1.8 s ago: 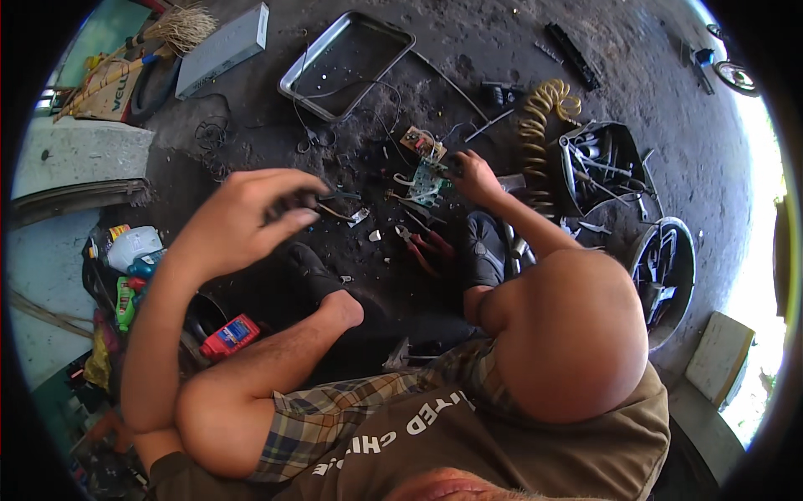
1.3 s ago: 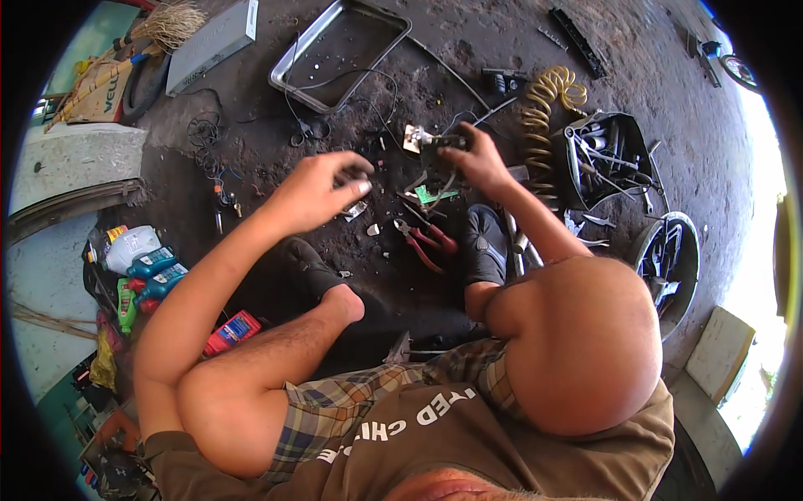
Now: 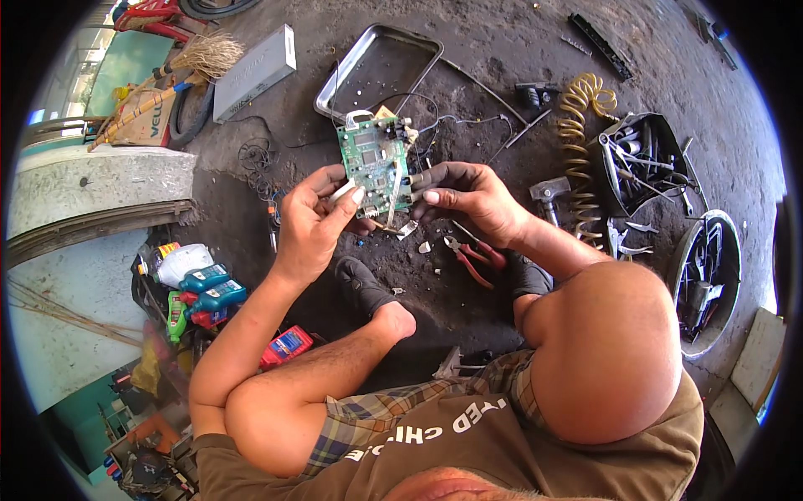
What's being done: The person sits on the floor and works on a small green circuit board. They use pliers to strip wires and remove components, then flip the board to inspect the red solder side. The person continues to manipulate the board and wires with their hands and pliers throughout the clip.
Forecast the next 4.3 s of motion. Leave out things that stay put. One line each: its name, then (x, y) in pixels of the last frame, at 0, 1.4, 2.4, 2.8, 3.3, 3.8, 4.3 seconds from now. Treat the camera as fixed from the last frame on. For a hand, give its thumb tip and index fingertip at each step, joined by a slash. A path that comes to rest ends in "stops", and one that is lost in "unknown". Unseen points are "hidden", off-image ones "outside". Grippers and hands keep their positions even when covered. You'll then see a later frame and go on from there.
green circuit board: (375, 167) (393, 172) (396, 167) (402, 170) (411, 181) (407, 191) (402, 207)
beige power supply board: (388, 119) (400, 130) (409, 120) (415, 122) (417, 132) (419, 143) (416, 159)
left hand: (360, 191)/(363, 181) (368, 201)/(385, 181) (375, 212)/(381, 174) (375, 216)/(379, 179) (383, 224)/(391, 188) (396, 199)/(386, 192) (389, 185)/(401, 187)
right hand: (429, 194)/(414, 185) (439, 192)/(427, 184) (440, 201)/(427, 187) (438, 204)/(426, 189) (436, 210)/(421, 185) (432, 216)/(417, 193) (430, 236)/(411, 205)

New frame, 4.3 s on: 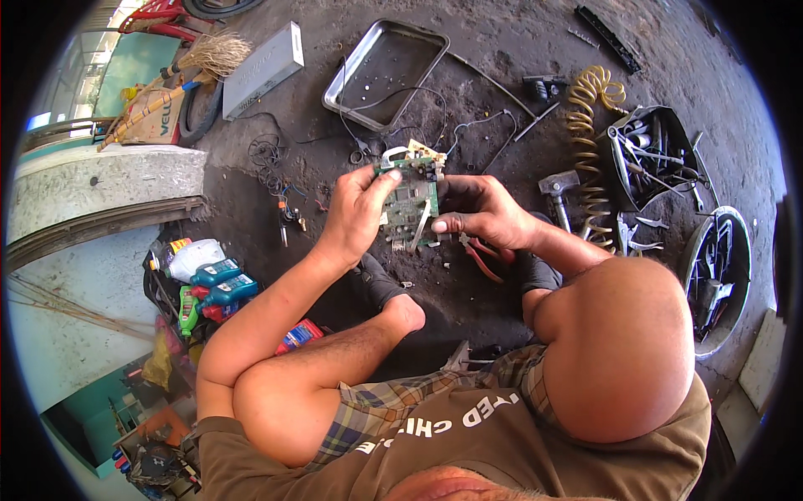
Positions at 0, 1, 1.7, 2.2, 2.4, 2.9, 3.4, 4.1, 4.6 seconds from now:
green circuit board: (409, 200) (422, 186) (420, 183) (440, 161) (437, 166) (399, 194) (400, 185) (402, 212) (403, 232)
narrow red circuit board: hidden hidden hidden (389, 246) (391, 257) (407, 235) (431, 228) (435, 223) (430, 202)
beige power supply board: (424, 153) (432, 135) (423, 134) (431, 134) (433, 134) (417, 168) (420, 174) stops
left hand: (396, 179)/(408, 181) (393, 193)/(397, 190) (381, 196)/(391, 193) (356, 181)/(367, 191) (355, 179)/(367, 187) (361, 176)/(380, 174) (372, 189)/(381, 185) (397, 219)/(399, 224) (383, 212)/(382, 218)
right hand: (436, 229)/(418, 198) (446, 207)/(431, 188) (445, 198)/(430, 185) (468, 160)/(460, 164) (463, 164)/(454, 169) (428, 230)/(413, 232) (436, 225)/(430, 230) (444, 215)/(436, 220) (466, 173)/(446, 187)

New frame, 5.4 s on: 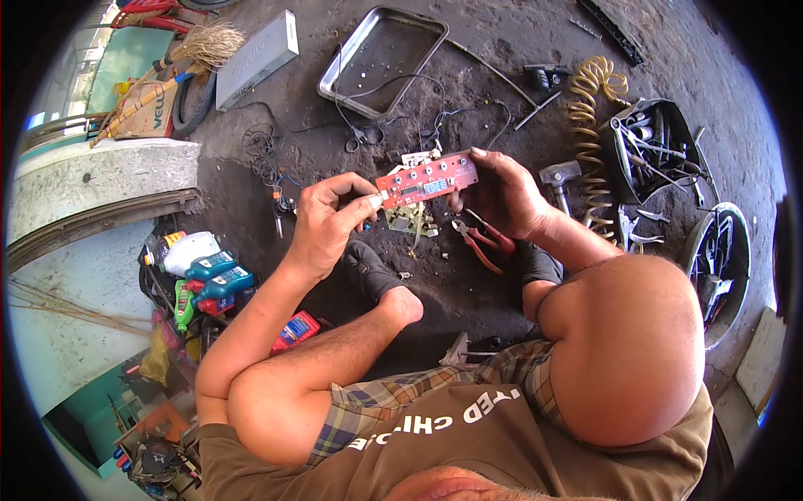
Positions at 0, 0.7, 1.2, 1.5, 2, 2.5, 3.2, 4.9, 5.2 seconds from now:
green circuit board: (406, 217) (406, 218) (405, 220) (410, 221) (425, 236) hidden hidden hidden (421, 246)
narrow red circuit board: (427, 180) (428, 179) (428, 179) (421, 184) (431, 207) (433, 210) (431, 218) (437, 220) (438, 225)
beige power supply board: (420, 159) (420, 159) (422, 158) (425, 158) (425, 165) (426, 164) (428, 166) (418, 175) (417, 176)
left hand: (375, 200)/(377, 205) (375, 200)/(378, 205) (376, 200)/(380, 205) (380, 200)/(382, 206) (404, 208)/(404, 215) (399, 210)/(397, 217) (402, 223)/(396, 227) (393, 215)/(393, 206) (399, 217)/(396, 213)
right hand: (476, 148)/(442, 167) (480, 146)/(443, 166) (476, 153)/(446, 161) (455, 167)/(441, 146) (425, 238)/(409, 186) (423, 239)/(411, 192) (431, 244)/(412, 195) (428, 231)/(422, 216) (426, 235)/(418, 226)

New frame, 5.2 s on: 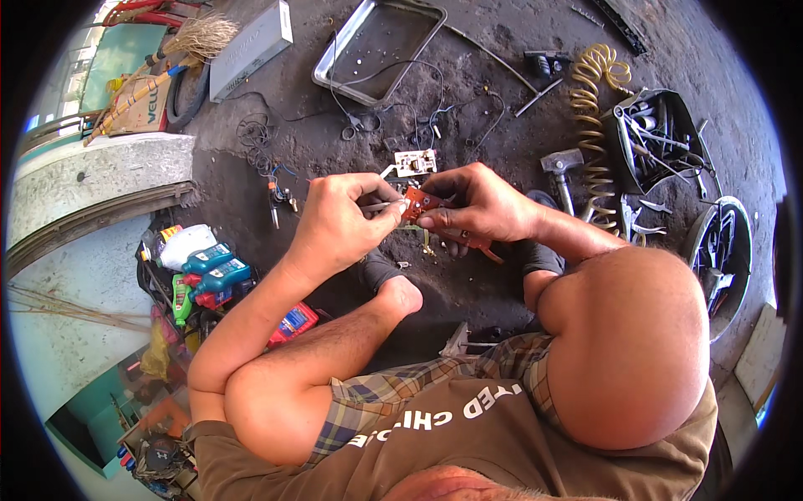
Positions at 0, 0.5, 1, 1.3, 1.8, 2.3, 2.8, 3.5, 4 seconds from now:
green circuit board: (420, 235) (418, 238) (415, 241) (414, 242) (414, 232) (415, 223) (413, 223) (410, 223) hidden
left hand: (398, 206)/(394, 201) (402, 208)/(398, 196) (398, 210)/(399, 200) (401, 211)/(395, 204) (396, 196)/(393, 182) (399, 198)/(399, 188) (397, 202)/(395, 193) (397, 205)/(395, 197) (394, 195)/(393, 188)
right hand: (425, 224)/(417, 214) (424, 221)/(414, 204) (426, 228)/(417, 213) (423, 221)/(414, 205) (418, 203)/(410, 190) (425, 214)/(417, 200) (421, 217)/(413, 196) (421, 220)/(414, 206) (417, 212)/(412, 202)

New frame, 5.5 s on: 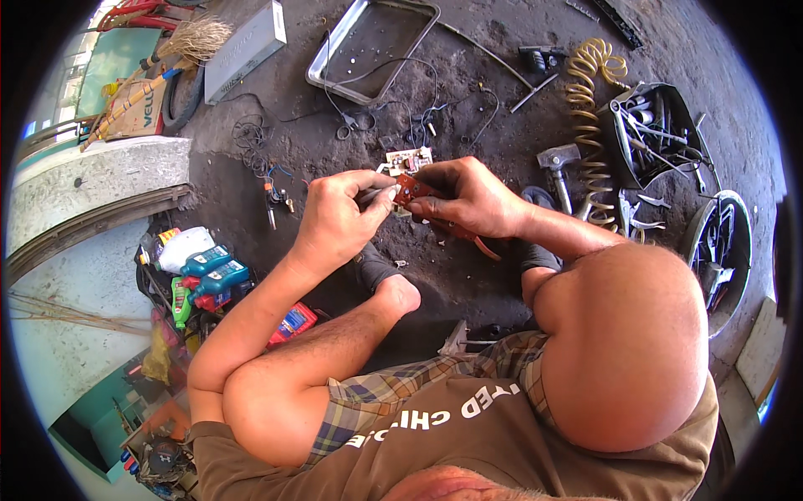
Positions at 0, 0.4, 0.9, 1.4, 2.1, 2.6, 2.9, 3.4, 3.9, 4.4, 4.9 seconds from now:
green circuit board: hidden hidden hidden (406, 223) (408, 224) (410, 226) (403, 212) (390, 185) (381, 192) (380, 193) (389, 235)
left hand: (390, 193)/(390, 184) (393, 201)/(390, 188) (390, 187)/(389, 176) (390, 203)/(389, 193) (391, 187)/(388, 174) (388, 204)/(391, 206) (388, 195)/(385, 195) (388, 215)/(388, 205) (393, 215)/(393, 211) (393, 222)/(390, 218) (393, 223)/(384, 214)
right hand: (415, 209)/(411, 200) (415, 208)/(410, 200) (413, 196)/(408, 194) (415, 212)/(410, 207) (409, 198)/(404, 192) (424, 216)/(416, 217) (422, 208)/(412, 206) (435, 223)/(417, 200) (422, 227)/(399, 202) (420, 225)/(395, 203) (419, 228)/(406, 222)

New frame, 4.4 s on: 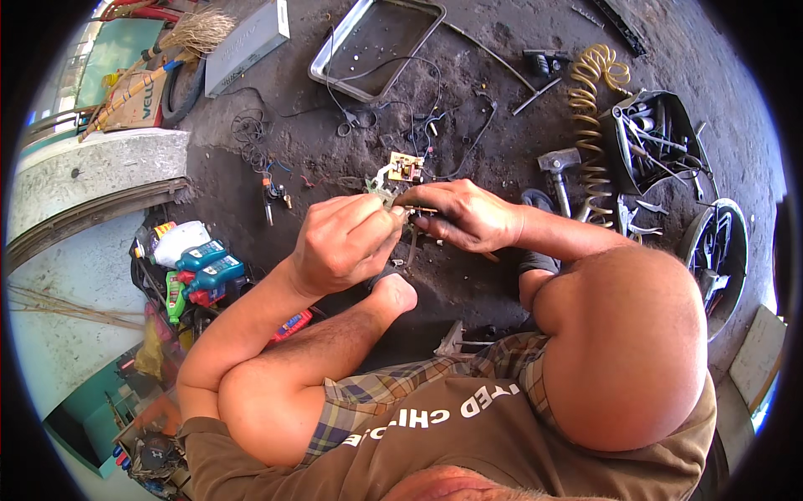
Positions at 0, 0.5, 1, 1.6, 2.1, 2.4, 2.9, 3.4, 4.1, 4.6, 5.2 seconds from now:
green circuit board: (383, 192) (391, 234) (398, 270) (416, 260) (406, 250) (417, 277) (414, 261) (423, 278) (372, 177) (380, 207) (387, 201)
narrow red circuit board: (428, 212) (423, 208) (430, 246) (437, 264) (443, 280) (439, 255) (439, 253) (441, 265) (463, 214) (468, 209) (473, 208)
beige power supply board: (405, 167) (403, 171) (406, 176) (411, 191) (413, 192) (420, 205) (405, 194) (412, 200) (390, 203) (369, 211) (375, 210)
left hand: (395, 221)/(393, 217) (395, 222)/(386, 213) (405, 266)/(399, 248) (413, 283)/(401, 273) (420, 297)/(405, 288) (413, 274)/(405, 266) (415, 270)/(400, 268) (418, 288)/(397, 284) (346, 231)/(344, 218) (353, 208)/(363, 185) (359, 185)/(360, 161)
right hand: (422, 225)/(397, 202) (420, 228)/(408, 221) (431, 263)/(422, 265) (445, 280)/(430, 281) (452, 294)/(436, 294) (442, 273)/(426, 272) (444, 271)/(432, 273) (448, 284)/(429, 280) (457, 229)/(441, 223) (450, 210)/(432, 206) (454, 209)/(435, 202)

